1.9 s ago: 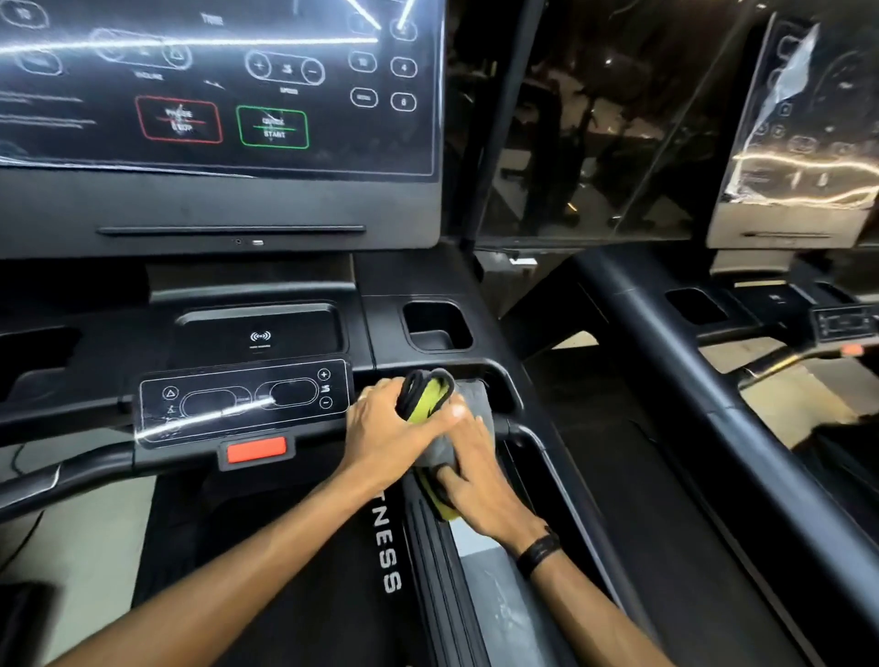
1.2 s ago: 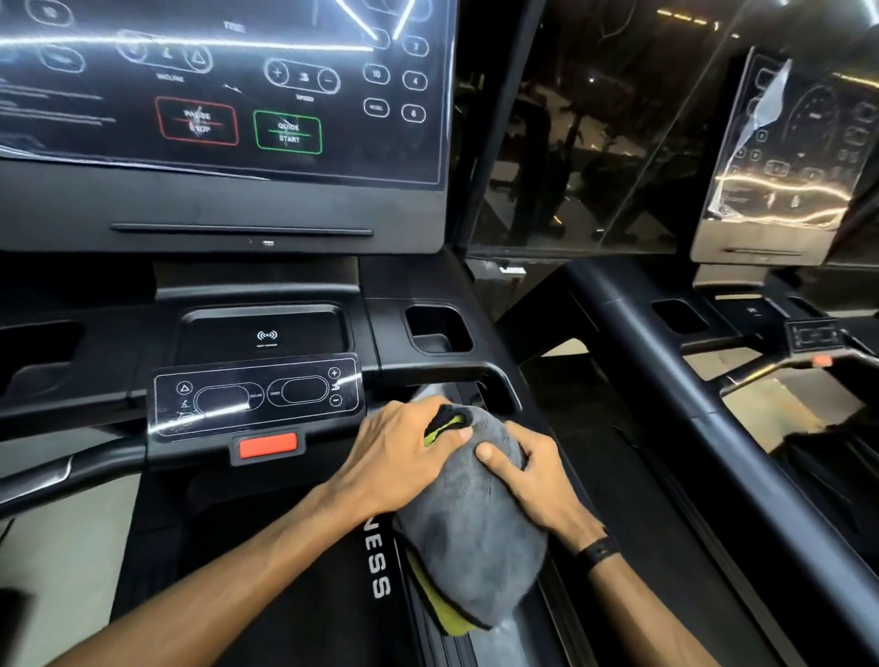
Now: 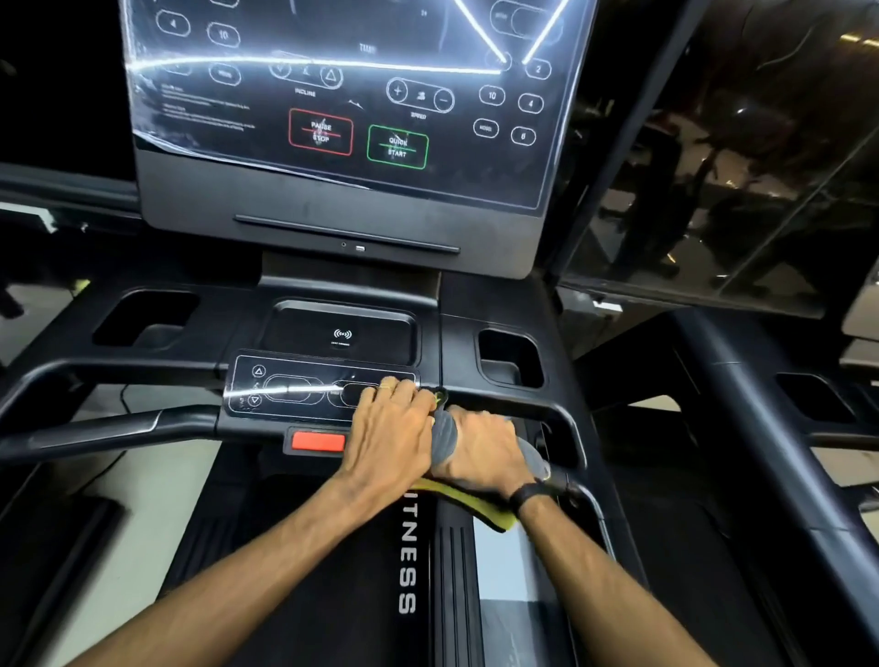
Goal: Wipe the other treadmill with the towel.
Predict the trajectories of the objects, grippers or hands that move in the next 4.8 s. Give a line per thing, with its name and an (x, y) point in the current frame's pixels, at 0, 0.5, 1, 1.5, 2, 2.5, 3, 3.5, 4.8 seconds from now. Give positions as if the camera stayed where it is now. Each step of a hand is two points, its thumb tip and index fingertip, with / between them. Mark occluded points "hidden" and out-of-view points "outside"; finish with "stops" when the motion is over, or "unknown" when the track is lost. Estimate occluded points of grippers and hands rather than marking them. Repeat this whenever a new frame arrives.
grey and yellow-green towel: (474, 461) (484, 452) (511, 478) (524, 480) (523, 479) (519, 474) (489, 466) (476, 467) (438, 443)
left hand: (422, 416)/(423, 407) (445, 410)/(416, 390) (467, 418)/(423, 386) (434, 427)/(416, 401) (411, 430)/(412, 415) (413, 430)/(415, 415) (422, 434)/(420, 425) (437, 425)/(439, 394) (175, 530)/(153, 442)
right hand: (421, 461)/(448, 438) (435, 466)/(461, 442) (480, 481)/(499, 449) (493, 488)/(510, 450) (486, 501)/(510, 442) (483, 479)/(505, 453) (452, 472)/(476, 436) (440, 481)/(453, 441) (457, 399)/(449, 436)

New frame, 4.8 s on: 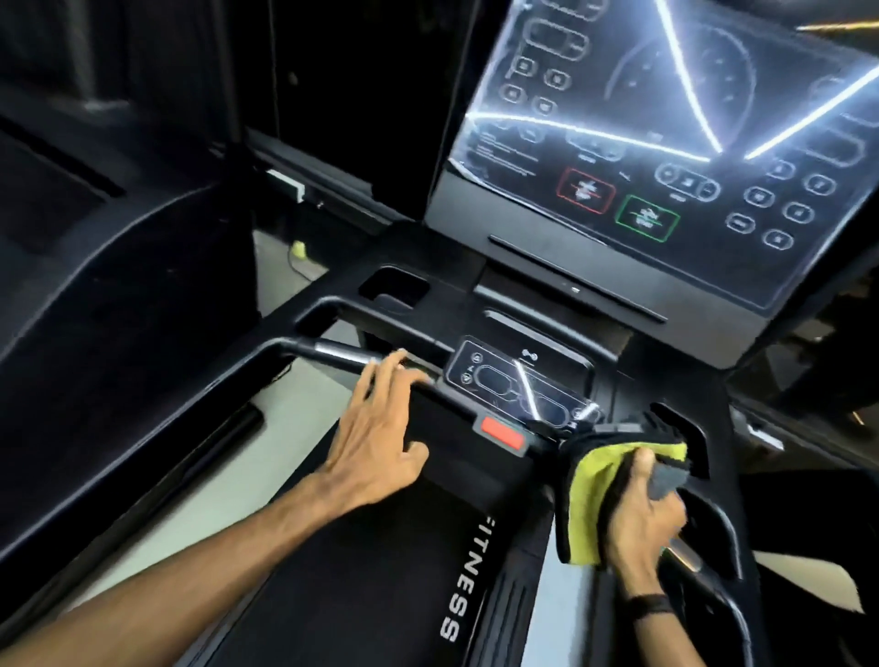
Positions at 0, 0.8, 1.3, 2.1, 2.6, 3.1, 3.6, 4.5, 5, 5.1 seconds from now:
grey and yellow-green towel: (611, 481) (248, 289) (217, 368) (225, 355) (172, 394) (226, 346) (185, 374) (197, 363) (126, 421) (138, 407)
left hand: (413, 446)/(420, 378) (115, 394)/(88, 389) (86, 399)/(50, 424) (106, 392)/(77, 410) (95, 392)/(61, 417) (83, 392)/(54, 425) (15, 410)/outside outside outside outside
right hand: (646, 451)/(624, 481) (233, 256)/(271, 282) (169, 363)/(196, 357) (185, 359)/(207, 344) (129, 416)/(154, 401) (196, 365)/(214, 345) (137, 388)/(166, 376) (154, 374)/(186, 362) (58, 448)/(96, 424) (81, 422)/(118, 404)

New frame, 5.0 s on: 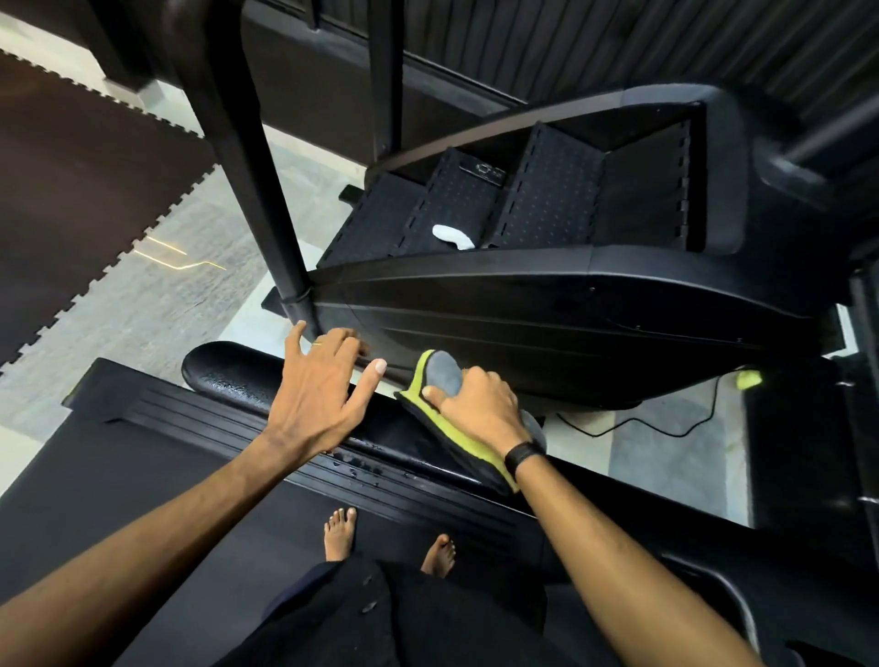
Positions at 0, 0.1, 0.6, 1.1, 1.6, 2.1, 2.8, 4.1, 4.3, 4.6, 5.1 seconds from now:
grey and yellow-green towel: (464, 417) (475, 436) (480, 410) (496, 436) (430, 394) (491, 419) (454, 409) (453, 410) (403, 390) (410, 408) (401, 390)
left hand: (375, 355)/(362, 362) (375, 354)/(363, 362) (368, 348)/(358, 364) (366, 346)/(359, 363) (366, 346)/(357, 363) (313, 331)/(302, 342) (304, 325)/(298, 338) (301, 321)/(299, 343) (304, 322)/(299, 341) (276, 314)/(282, 326) (241, 305)/(245, 323)
right hand: (424, 388)/(456, 390) (443, 406)/(474, 410) (447, 401)/(473, 395) (461, 404)/(489, 412) (385, 374)/(420, 373) (455, 404)/(484, 404) (413, 384)/(447, 391) (410, 381)/(444, 391) (362, 369)/(397, 371) (374, 387)/(405, 383) (358, 369)/(393, 368)

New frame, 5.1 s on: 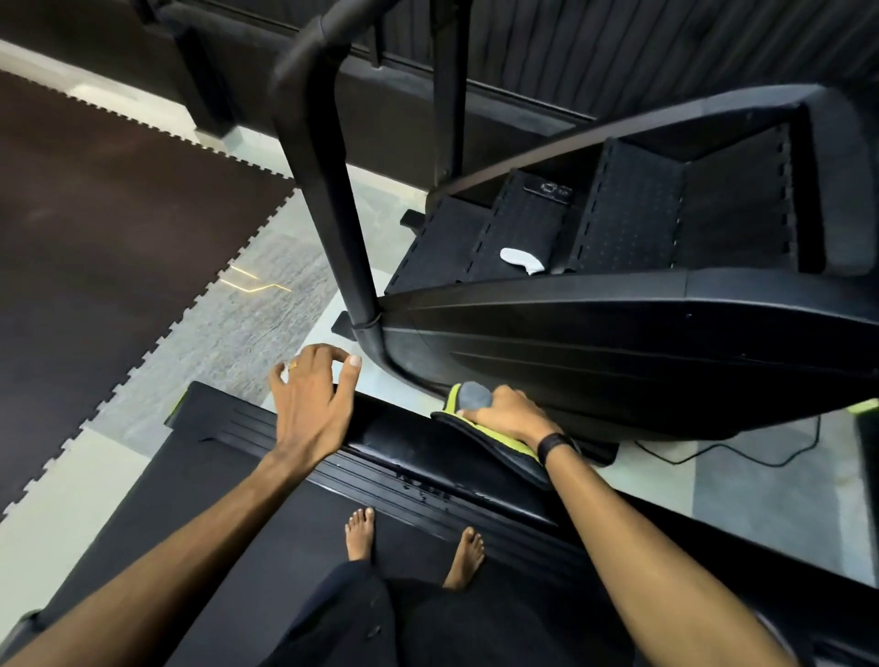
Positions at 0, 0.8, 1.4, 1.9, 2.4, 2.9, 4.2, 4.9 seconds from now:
grey and yellow-green towel: (492, 429) (472, 419) (477, 427) (386, 421) (368, 382) (385, 405) (440, 419) (465, 416)
left hand: (351, 354)/(348, 367) (337, 339)/(344, 356) (329, 332)/(341, 352) (309, 329)/(332, 343) (274, 328)/(290, 343) (271, 336)/(284, 351) (299, 323)/(331, 342) (303, 323)/(335, 338)
right hand: (450, 408)/(480, 405) (428, 398)/(463, 397) (437, 397)/(476, 404) (352, 392)/(392, 399) (323, 364)/(363, 366) (351, 372)/(392, 384) (402, 391)/(443, 399) (426, 400)/(457, 407)

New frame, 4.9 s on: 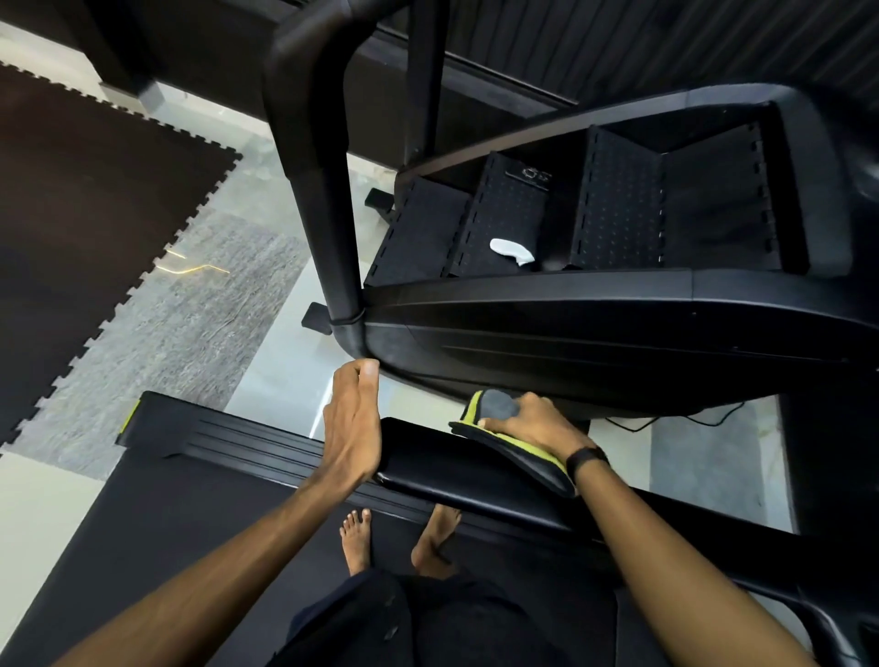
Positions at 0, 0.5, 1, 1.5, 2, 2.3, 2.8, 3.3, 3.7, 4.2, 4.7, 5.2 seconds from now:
grey and yellow-green towel: (515, 435) (474, 451) (444, 433) (460, 420) (528, 446) (420, 422) (480, 429) (496, 457) (422, 425) (461, 419) (489, 438) (535, 459)
left hand: (365, 362)/(385, 369) (365, 362)/(386, 367) (364, 362)/(385, 369) (367, 363)/(383, 365) (366, 367)/(374, 361) (351, 355)/(355, 352) (327, 384)/(320, 370) (348, 380)/(351, 384) (373, 386)/(357, 360) (394, 377)/(380, 356) (345, 366)/(351, 345) (313, 374)/(327, 357)
right hand: (477, 423)/(501, 423) (445, 420)/(471, 416) (406, 406)/(434, 401) (417, 401)/(445, 397) (491, 424)/(517, 426) (372, 401)/(403, 395) (440, 415)/(469, 409) (462, 428)/(490, 425) (380, 405)/(414, 403) (417, 396)/(446, 393) (450, 416)/(478, 410) (504, 433)/(531, 434)

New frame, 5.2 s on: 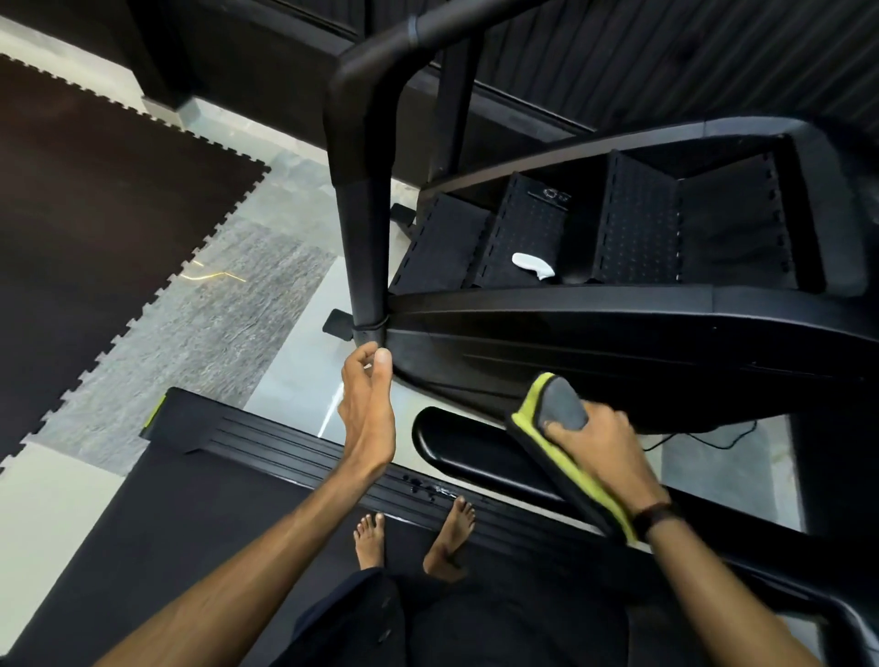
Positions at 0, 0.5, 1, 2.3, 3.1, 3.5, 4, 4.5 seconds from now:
grey and yellow-green towel: (570, 451) (568, 476) (555, 468) (772, 549) outside (791, 521) (604, 461) (455, 424)
left hand: (382, 354)/(384, 344) (450, 353)/(444, 337) (536, 362)/(531, 363) (759, 440)/(748, 450) (813, 461)/(795, 470) (749, 459)/(740, 470) (545, 392)/(518, 406) (395, 364)/(390, 391)
right hand: (541, 425)/(565, 428) (541, 436)/(570, 441) (517, 434)/(542, 449) (762, 518)/(767, 517) outside (749, 493)/(765, 483) (571, 429)/(595, 428) (430, 388)/(456, 395)

